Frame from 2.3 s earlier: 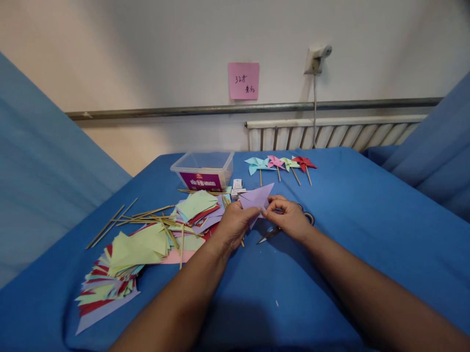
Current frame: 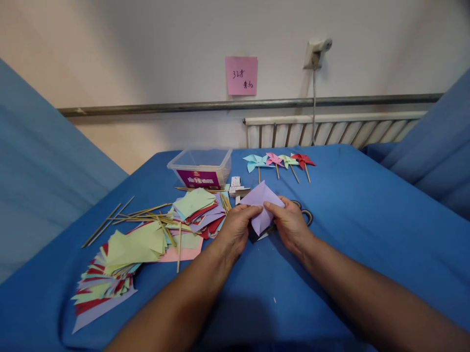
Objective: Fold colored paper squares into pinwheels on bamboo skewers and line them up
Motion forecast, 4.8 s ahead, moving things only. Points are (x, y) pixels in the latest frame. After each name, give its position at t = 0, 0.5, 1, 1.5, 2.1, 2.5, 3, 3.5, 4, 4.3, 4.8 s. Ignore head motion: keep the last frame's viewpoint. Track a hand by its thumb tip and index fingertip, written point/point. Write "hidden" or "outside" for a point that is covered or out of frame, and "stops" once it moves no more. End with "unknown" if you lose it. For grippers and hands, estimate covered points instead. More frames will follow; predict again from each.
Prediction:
purple paper pinwheel: (261, 205) (251, 199) (255, 199) (256, 200) (255, 200) (255, 200) (257, 202) (264, 210) (266, 204) (261, 203) (253, 200)
left hand: (263, 208)/(258, 211) (252, 201)/(251, 193) (262, 205)/(259, 207) (264, 206)/(260, 211) (264, 207)/(260, 210) (263, 206)/(261, 209) (263, 208)/(259, 213) (262, 216)/(258, 218) (267, 206)/(264, 201) (261, 204)/(259, 199) (253, 199)/(251, 194)
right hand: (265, 202)/(268, 199) (259, 220)/(253, 212) (265, 208)/(267, 211) (265, 208)/(267, 212) (265, 208)/(267, 213) (264, 208)/(267, 214) (264, 206)/(268, 199) (260, 209)/(265, 200) (267, 200)/(271, 195) (267, 201)/(273, 190) (260, 215)/(257, 213)

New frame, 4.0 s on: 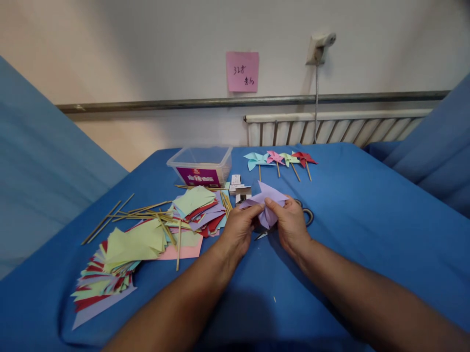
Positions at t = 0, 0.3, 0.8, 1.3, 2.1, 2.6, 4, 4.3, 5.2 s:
purple paper pinwheel: (266, 202) (261, 201) (253, 199) (257, 201) (257, 204) (261, 206) (263, 202) (257, 198) (257, 199)
left hand: (267, 204)/(264, 200) (261, 202)/(259, 198) (253, 198)/(251, 193) (259, 202)/(257, 198) (263, 204)/(261, 199) (261, 209)/(262, 203) (266, 205)/(263, 201) (256, 198)/(254, 194) (261, 202)/(258, 197)
right hand: (267, 199)/(271, 194) (267, 199)/(273, 189) (260, 214)/(257, 212) (264, 206)/(266, 211) (264, 206)/(267, 212) (265, 203)/(269, 190) (264, 200)/(273, 197) (270, 201)/(276, 181) (264, 206)/(268, 211)

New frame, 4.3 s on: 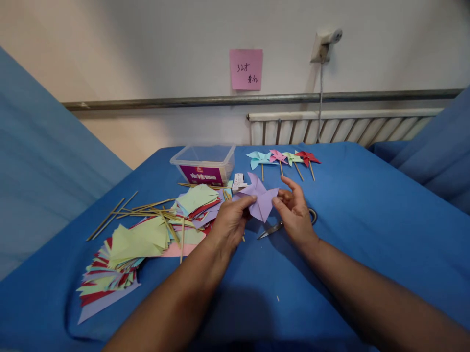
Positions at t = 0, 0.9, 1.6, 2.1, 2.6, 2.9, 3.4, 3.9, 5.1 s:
purple paper pinwheel: (260, 197) (261, 198) (262, 198) (232, 180) (237, 185) (235, 184) (235, 184) (236, 184) (241, 186)
left hand: (259, 197)/(257, 193) (264, 201)/(262, 196) (266, 203)/(263, 200) (231, 183)/(228, 181) (238, 188)/(234, 184) (236, 187)/(232, 183) (235, 185)/(231, 182) (236, 186)/(233, 182) (243, 188)/(240, 184)
right hand: (274, 199)/(280, 180) (268, 204)/(271, 210) (266, 204)/(269, 210) (263, 208)/(260, 206) (255, 212)/(254, 214) (263, 208)/(261, 207) (259, 209)/(259, 209) (259, 210)/(255, 211) (258, 203)/(260, 205)

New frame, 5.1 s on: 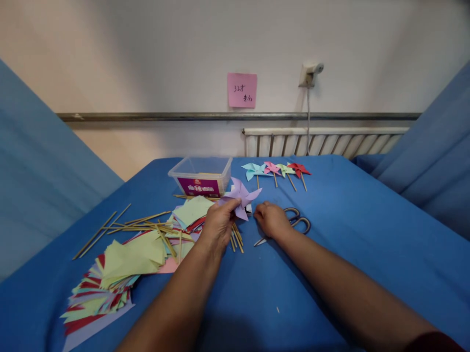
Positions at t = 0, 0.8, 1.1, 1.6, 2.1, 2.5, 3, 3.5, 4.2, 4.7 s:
purple paper pinwheel: (242, 198) (245, 199) (246, 200) (245, 200) (258, 201) (258, 203) (259, 203) (262, 203) (264, 207) (263, 208)
left hand: (244, 200)/(240, 196) (247, 203)/(243, 199) (247, 203)/(244, 199) (247, 203)/(244, 202) (261, 209)/(258, 206) (263, 209)/(259, 205) (264, 210)/(260, 208) (264, 213)/(262, 210) (263, 215)/(262, 214) (262, 215)/(262, 215)
right hand: (256, 213)/(258, 216) (263, 213)/(262, 216) (263, 216)/(263, 216) (271, 211)/(269, 211) (267, 212)/(264, 212) (269, 210)/(267, 211) (269, 211)/(266, 213) stops

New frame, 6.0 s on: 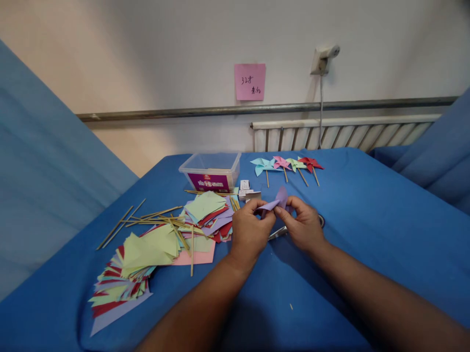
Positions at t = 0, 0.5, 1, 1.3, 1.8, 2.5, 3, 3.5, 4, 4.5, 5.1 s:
purple paper pinwheel: (275, 202) (276, 202) (276, 202) (275, 202) (276, 202) (276, 201) (276, 201) (275, 201) (272, 198) (266, 193) (236, 187)
left hand: (271, 211)/(273, 210) (272, 212)/(273, 210) (272, 211)/(272, 211) (272, 212)/(272, 210) (273, 211)/(273, 210) (274, 212)/(274, 211) (277, 208)/(274, 208) (279, 207)/(273, 208) (281, 211)/(279, 203) (272, 202)/(270, 198) (238, 186)/(236, 189)
right hand: (278, 208)/(278, 212) (277, 209)/(275, 209) (278, 208)/(278, 212) (277, 208)/(276, 212) (275, 207)/(276, 209) (276, 207)/(277, 209) (276, 206)/(278, 208) (276, 206)/(280, 211) (282, 205)/(280, 205) (272, 217)/(265, 203) (255, 226)/(254, 219)

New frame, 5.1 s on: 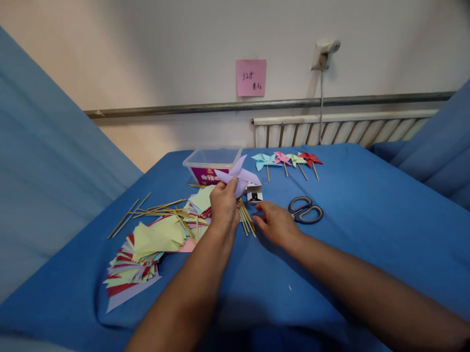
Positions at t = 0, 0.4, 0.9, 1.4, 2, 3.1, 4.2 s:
purple paper pinwheel: (237, 178) (237, 177) (241, 180) (252, 183) (262, 187) (271, 189) (272, 189)
bamboo skewer: (248, 216) (246, 216) (277, 206) (269, 228) (273, 230) (272, 223) (272, 224)
left hand: (240, 177)/(237, 180) (240, 176)/(236, 179) (243, 180)/(238, 182) (253, 184)/(248, 186) (262, 190)/(257, 191) (273, 193)/(264, 194) (273, 194)/(266, 193)
right hand: (256, 216)/(255, 209) (245, 215)/(247, 211) (271, 207)/(271, 203) (260, 219)/(260, 222) (268, 208)/(267, 213) (272, 202)/(272, 210) (272, 203)/(274, 209)

